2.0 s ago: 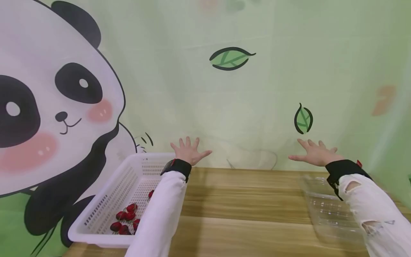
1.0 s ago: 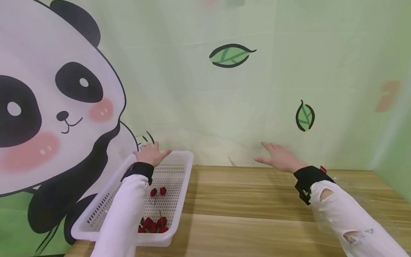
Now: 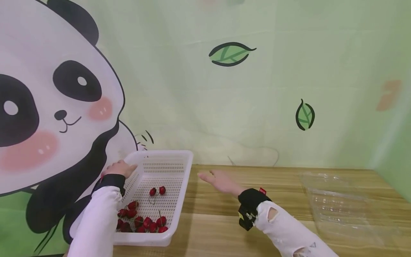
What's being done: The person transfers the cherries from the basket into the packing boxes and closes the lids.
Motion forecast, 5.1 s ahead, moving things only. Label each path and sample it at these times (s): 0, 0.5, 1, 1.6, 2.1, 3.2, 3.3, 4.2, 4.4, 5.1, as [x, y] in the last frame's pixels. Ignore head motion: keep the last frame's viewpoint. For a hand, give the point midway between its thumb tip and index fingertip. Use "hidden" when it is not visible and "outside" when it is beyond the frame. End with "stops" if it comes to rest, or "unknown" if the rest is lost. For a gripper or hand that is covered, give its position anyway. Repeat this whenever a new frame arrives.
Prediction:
white perforated plastic basket: [141, 198] [142, 197] [142, 197] [157, 194] [169, 193] [195, 192] [196, 192] [214, 193] [220, 193] [235, 194]
left hand: [133, 165] [126, 173] [123, 173] [136, 171] [146, 169] [165, 174] [166, 174] [182, 174] [187, 174] [199, 173]
right hand: [203, 169] [178, 183] [172, 185] [185, 184] [198, 183] [220, 181] [222, 181] [241, 182] [246, 183] [259, 183]

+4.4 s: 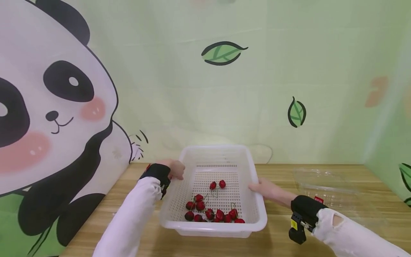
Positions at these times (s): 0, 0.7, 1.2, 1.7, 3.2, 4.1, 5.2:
white perforated plastic basket: [215, 191] [230, 191] [238, 192] [243, 192] stops
left hand: [183, 173] [194, 171] [201, 172] stops
right hand: [240, 180] [253, 179] [261, 181] [266, 182] [267, 183] [261, 179] [252, 199]

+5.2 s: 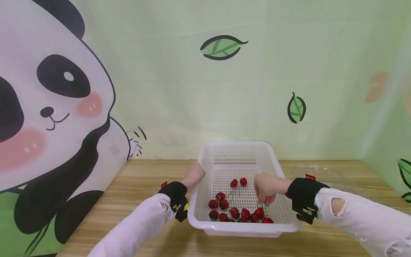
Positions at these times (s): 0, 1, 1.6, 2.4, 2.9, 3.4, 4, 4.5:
pair of red cherries with joined stems: [263, 216] [264, 216] [261, 209] [262, 198] [266, 190] [274, 182] [292, 176] [306, 177]
right hand: [251, 196] [252, 194] [250, 186] [253, 176] [259, 168] [268, 161] [285, 157] [297, 157]

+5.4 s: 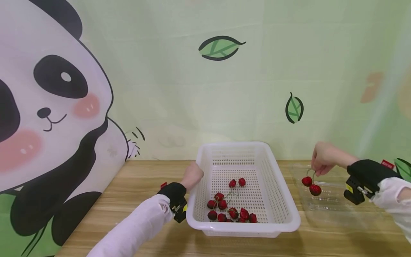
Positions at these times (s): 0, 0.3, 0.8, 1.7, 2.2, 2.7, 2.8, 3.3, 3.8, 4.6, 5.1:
pair of red cherries with joined stems: [311, 186] [311, 189] [312, 194] [310, 198] [310, 200] stops
right hand: [301, 166] [301, 169] [303, 174] [300, 179] [299, 180] [297, 181] [297, 180] [295, 177] [293, 164] [268, 148] [254, 149]

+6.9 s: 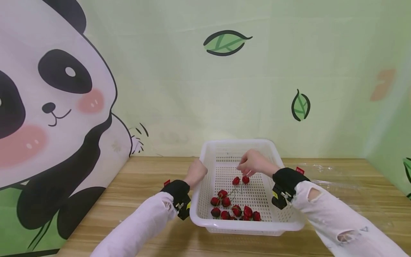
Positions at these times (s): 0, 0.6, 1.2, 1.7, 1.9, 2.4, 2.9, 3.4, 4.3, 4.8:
pair of red cherries with joined stems: [224, 198] [224, 198] [224, 198] [224, 198] [224, 198] [224, 198] [227, 197] [229, 193] [233, 185] [235, 183]
right hand: [234, 165] [230, 172] [229, 181] [228, 184] [228, 185] [228, 186] [229, 184] [231, 181] [236, 174] [238, 172]

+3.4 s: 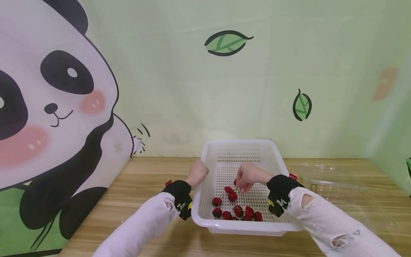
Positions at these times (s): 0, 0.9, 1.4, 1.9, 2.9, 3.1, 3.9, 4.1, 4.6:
pair of red cherries with joined stems: [231, 193] [235, 185] [237, 183] [239, 182] [246, 179] [248, 178] [256, 172] [259, 170] [265, 169]
right hand: [232, 181] [237, 174] [240, 172] [242, 171] [250, 168] [251, 168] [260, 163] [263, 162] [269, 161]

